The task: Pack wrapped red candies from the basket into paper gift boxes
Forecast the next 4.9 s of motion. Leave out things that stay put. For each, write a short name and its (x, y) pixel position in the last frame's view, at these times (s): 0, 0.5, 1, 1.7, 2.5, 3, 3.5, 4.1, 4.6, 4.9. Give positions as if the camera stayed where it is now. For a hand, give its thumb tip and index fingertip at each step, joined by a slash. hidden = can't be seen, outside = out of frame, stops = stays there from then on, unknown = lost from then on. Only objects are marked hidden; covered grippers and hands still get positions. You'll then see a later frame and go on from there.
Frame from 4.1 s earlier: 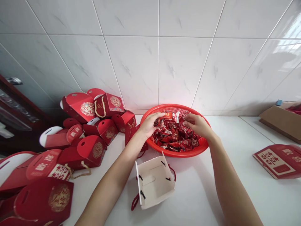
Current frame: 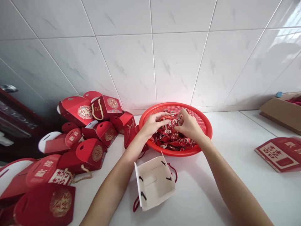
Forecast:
red paper gift box with double-happiness print: (155, 183) (155, 183) (155, 183) (155, 183) (155, 183) (155, 183) (155, 183) (155, 183) (155, 183) (160, 201)
handful of red and white wrapped candies: hidden hidden hidden (188, 121) (191, 121) (188, 123) (175, 128) (165, 168) (156, 190) (157, 188)
handful of red and orange wrapped candies: (163, 118) (161, 116) (161, 116) (160, 115) (158, 113) (159, 114) (151, 116) (134, 151) (150, 158) (150, 159)
left hand: (172, 122)/(171, 116) (170, 119)/(169, 113) (171, 119)/(169, 114) (170, 117)/(167, 111) (167, 116)/(165, 109) (168, 115)/(164, 110) (162, 123)/(160, 112) (141, 162)/(141, 163) (147, 165)/(145, 174) (151, 165)/(143, 171)
right hand: (175, 128)/(177, 118) (186, 129)/(187, 129) (186, 125)/(188, 128) (180, 118)/(182, 117) (186, 117)/(187, 115) (182, 119)/(181, 115) (168, 117)/(170, 120) (158, 163)/(161, 166) (164, 182)/(155, 187) (161, 209)/(165, 209)

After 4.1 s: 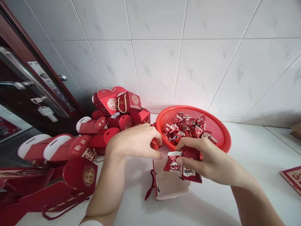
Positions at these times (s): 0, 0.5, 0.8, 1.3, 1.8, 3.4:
red paper gift box with double-happiness print: (170, 180) (170, 180) (173, 195) (180, 193) (179, 192) hidden
handful of red and white wrapped candies: (183, 164) (169, 183) (170, 183) (171, 181) (174, 180) hidden
handful of red and orange wrapped candies: (155, 144) (167, 153) (168, 154) (170, 154) (171, 155) (173, 154)
left hand: (160, 155)/(160, 155) (164, 160)/(163, 167) (167, 159)/(162, 163) (169, 159)/(164, 163) (171, 159)/(165, 161) (178, 160)/(167, 164)
right hand: (177, 159)/(180, 162) (177, 179)/(169, 181) (172, 202)/(176, 204) (186, 179)/(180, 188) (191, 196)/(190, 211) unknown

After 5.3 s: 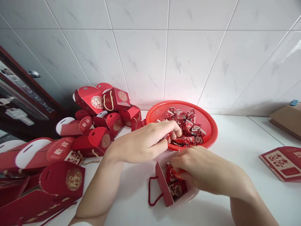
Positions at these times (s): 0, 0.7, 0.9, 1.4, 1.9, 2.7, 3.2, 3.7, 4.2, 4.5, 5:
red paper gift box with double-happiness print: (175, 184) (175, 184) (175, 184) (175, 184) (176, 186) (176, 184) (176, 182) (180, 180) (182, 191) (177, 193) (176, 189)
handful of red and orange wrapped candies: (168, 136) (173, 132) (174, 132) (179, 159) (170, 180) (173, 177) (176, 174) (179, 171) (198, 176) (200, 182) (169, 185)
left hand: (168, 138)/(177, 142) (185, 141)/(192, 114) (190, 145)/(194, 110) (164, 159)/(169, 157) (161, 156)/(165, 158) (161, 156)/(164, 160) (160, 155)/(164, 160) (160, 158)/(166, 164) (171, 156)/(182, 167) (172, 155)/(186, 168) (170, 154)/(173, 164)
right hand: (190, 168)/(190, 179) (184, 144)/(183, 146) (183, 142)/(176, 137) (189, 162)/(184, 166) (180, 174)/(179, 184) (185, 168)/(182, 179) (179, 178)/(177, 181) (198, 164)/(191, 170) (212, 171)/(211, 188) (220, 178)/(220, 195) (184, 180)/(181, 190)

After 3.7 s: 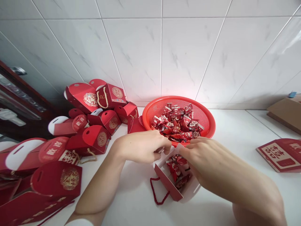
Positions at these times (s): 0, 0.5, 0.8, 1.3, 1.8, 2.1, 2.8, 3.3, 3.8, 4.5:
red paper gift box with double-happiness print: (176, 176) (178, 187) (173, 190) (172, 186) (172, 183) (169, 177) (163, 186) (163, 189) (162, 186) (161, 185)
handful of red and orange wrapped candies: (176, 167) (193, 172) (195, 178) (166, 181) (162, 172) (162, 172) (162, 172) hidden hidden hidden
left hand: (157, 155)/(163, 161) (167, 152)/(178, 163) (168, 152)/(182, 164) (166, 150)/(169, 161) (166, 150)/(175, 161) (160, 147)/(174, 155) (152, 165)/(172, 147) (157, 157)/(169, 150) (160, 168)/(163, 162) (157, 167)/(160, 161)
right hand: (195, 159)/(188, 166) (207, 167)/(207, 183) (215, 174)/(215, 190) (181, 175)/(178, 186) (184, 169)/(178, 179) (190, 164)/(182, 165) (176, 175)/(171, 172) (184, 218)/(177, 179) (173, 174)/(180, 171) (169, 184)/(169, 179)

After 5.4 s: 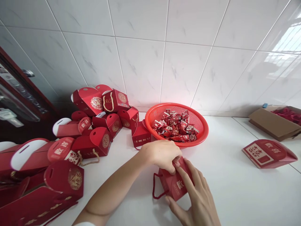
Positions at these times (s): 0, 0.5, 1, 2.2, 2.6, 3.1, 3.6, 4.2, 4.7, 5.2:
red paper gift box with double-happiness print: (175, 179) (238, 157) (246, 152) (280, 141) stops
red paper gift box with gold emblem: (141, 134) (141, 134) (141, 134) (134, 147) (161, 163) (168, 171) (173, 174) (172, 170) (164, 167) (162, 167)
left hand: (172, 171)/(172, 168) (170, 149)/(173, 143) (151, 123)/(153, 118) (132, 127)/(139, 127) (162, 138)/(170, 147) (166, 145)/(175, 154) (165, 156)/(165, 160) (171, 156)/(157, 157) (150, 151)/(166, 148) (152, 157)/(168, 148)
right hand: (171, 192)/(177, 165) (236, 156)/(241, 147) (236, 140)/(235, 139) (181, 164)/(178, 162) (181, 150)/(179, 155) (175, 173)/(174, 173) (174, 180)/(174, 176) (182, 164)/(181, 162) (181, 160)/(180, 164) (182, 166)/(171, 171)

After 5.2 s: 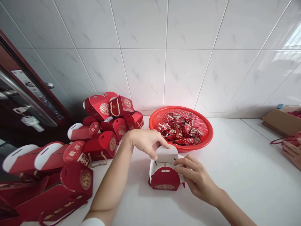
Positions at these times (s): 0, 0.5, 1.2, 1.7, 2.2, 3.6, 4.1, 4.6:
red paper gift box with gold emblem: (165, 171) (161, 172) (159, 173) (163, 171) stops
dark red wrapped candy: hidden hidden hidden hidden hidden (182, 122) (186, 119) (190, 115)
left hand: (155, 160)/(171, 151) (151, 165)/(165, 152) (136, 171)/(157, 151) (147, 167)/(162, 149) (157, 146)/(160, 139) (170, 125)/(169, 128) (168, 124)/(168, 126) (167, 118)/(167, 123)
right hand: (185, 169)/(174, 175) (178, 179)/(168, 182) (177, 186)/(168, 192) (183, 187)/(176, 184) (188, 138)/(176, 125) (182, 122)/(182, 123) (185, 119)/(186, 121) (192, 113)/(193, 115)

